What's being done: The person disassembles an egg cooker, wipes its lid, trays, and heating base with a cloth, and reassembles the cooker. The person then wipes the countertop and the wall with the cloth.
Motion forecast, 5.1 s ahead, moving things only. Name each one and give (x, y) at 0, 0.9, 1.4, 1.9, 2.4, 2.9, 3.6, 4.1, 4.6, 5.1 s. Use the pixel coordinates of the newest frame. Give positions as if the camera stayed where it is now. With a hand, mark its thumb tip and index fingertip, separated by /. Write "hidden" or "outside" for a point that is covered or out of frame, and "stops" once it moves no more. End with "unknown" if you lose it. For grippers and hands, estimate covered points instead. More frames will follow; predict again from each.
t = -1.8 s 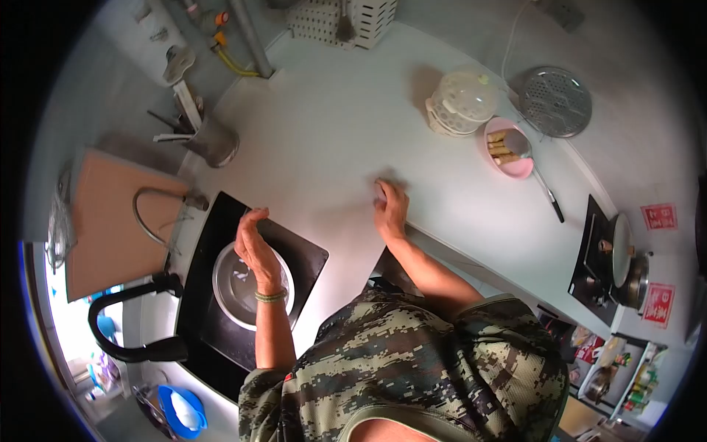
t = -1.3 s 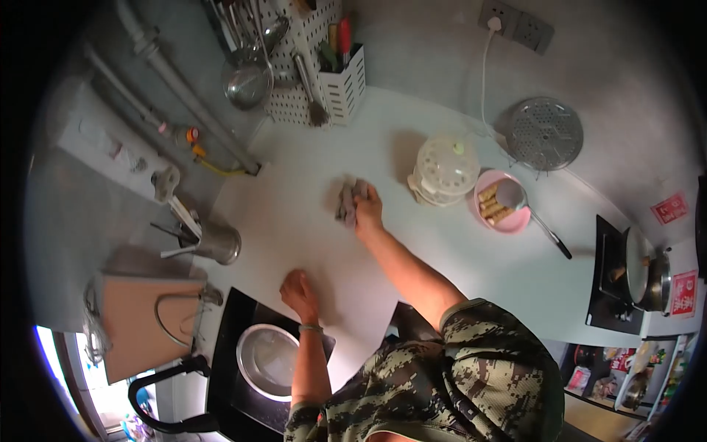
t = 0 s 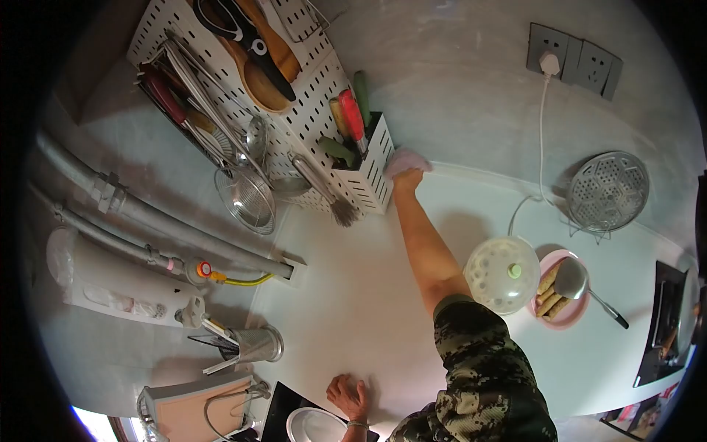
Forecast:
gray-purple cleaning cloth: (405, 162) (390, 183) (396, 184) (397, 184) (435, 171) (391, 204) (408, 197) (374, 268) (372, 243) (351, 431)
left hand: (363, 382)/(348, 377) (363, 380)/(348, 377) (366, 380)/(348, 376) (365, 380)/(347, 376) (365, 380)/(347, 375) (365, 382)/(347, 375) (363, 382)/(348, 376) (364, 382)/(349, 376) (363, 382)/(349, 375) (340, 437)/(346, 434)
right hand: (402, 145)/(399, 137) (384, 186)/(385, 183) (390, 190)/(391, 190) (393, 192)/(393, 193) (424, 185)/(429, 176) (390, 220)/(389, 212) (414, 195)/(413, 185) (388, 247)/(382, 246) (375, 256)/(373, 246) (348, 419)/(342, 420)

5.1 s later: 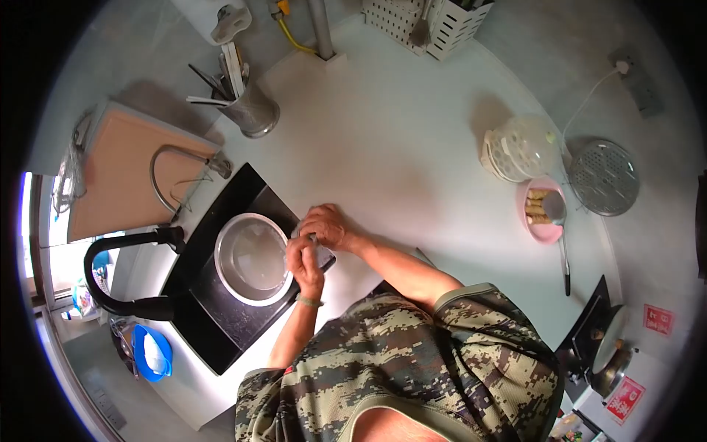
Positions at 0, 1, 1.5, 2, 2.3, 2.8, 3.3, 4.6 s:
gray-purple cleaning cloth: (314, 245) (398, 214) (349, 247) (367, 223) (365, 219) (384, 209) (496, 185) (466, 50)
white egg cooker with clear lid: (520, 149) (520, 149) (520, 149) (520, 149) (516, 138) (471, 87) stops
left hand: (305, 244)/(311, 243) (258, 296)/(271, 300) (359, 273)/(353, 245) (373, 245)/(369, 220) (373, 247)/(365, 220) (391, 210)/(388, 203) (473, 154)/(473, 144) (394, 148)/(380, 134)
right hand: (312, 232)/(305, 231) (407, 216)/(400, 204) (354, 253)/(354, 224) (512, 185)/(513, 184) (525, 163)/(513, 159) (472, 146)/(474, 136) (512, 172)/(514, 164) (467, 63)/(463, 56)

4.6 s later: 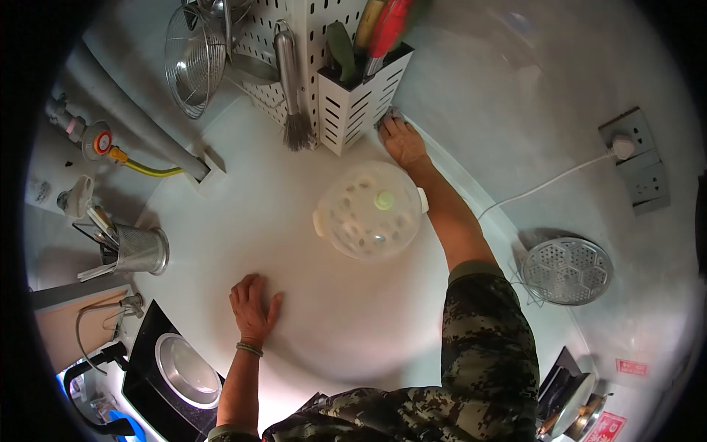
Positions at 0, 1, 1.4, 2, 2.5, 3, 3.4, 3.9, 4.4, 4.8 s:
gray-purple cleaning cloth: (389, 118) (400, 144) (443, 179) (430, 150) (497, 242) (452, 173) (466, 196) (468, 187) (504, 240) hidden
right hand: (389, 138)/(385, 127) (418, 151)/(416, 139) (452, 179)/(453, 171) (428, 166)/(426, 161) (518, 230)/(514, 223) (467, 183)/(465, 173) (480, 209)/(479, 198) (466, 203)/(461, 194) (510, 243)/(506, 232) unknown

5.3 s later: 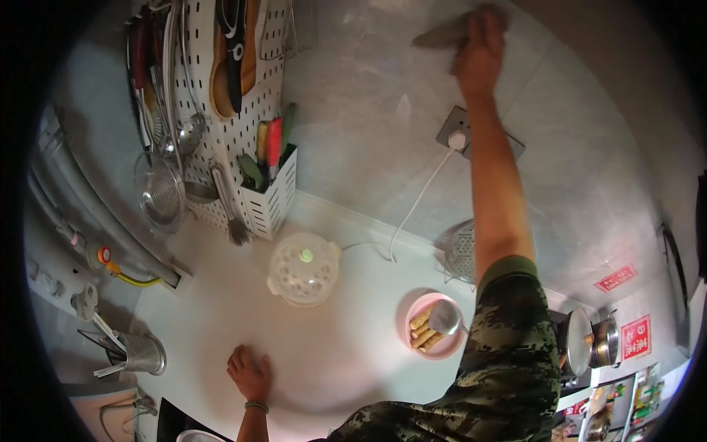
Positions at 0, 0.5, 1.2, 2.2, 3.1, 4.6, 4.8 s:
gray-purple cleaning cloth: (455, 31) (449, 50) outside (510, 39) (338, 146) (322, 189) (357, 153)
right hand: (457, 35)/(457, 20) (458, 54)/(457, 35) (357, 1)/outside (491, 43)/(518, 32) (331, 157)/(323, 148) (321, 197)/(318, 192) (358, 163)/(353, 158)

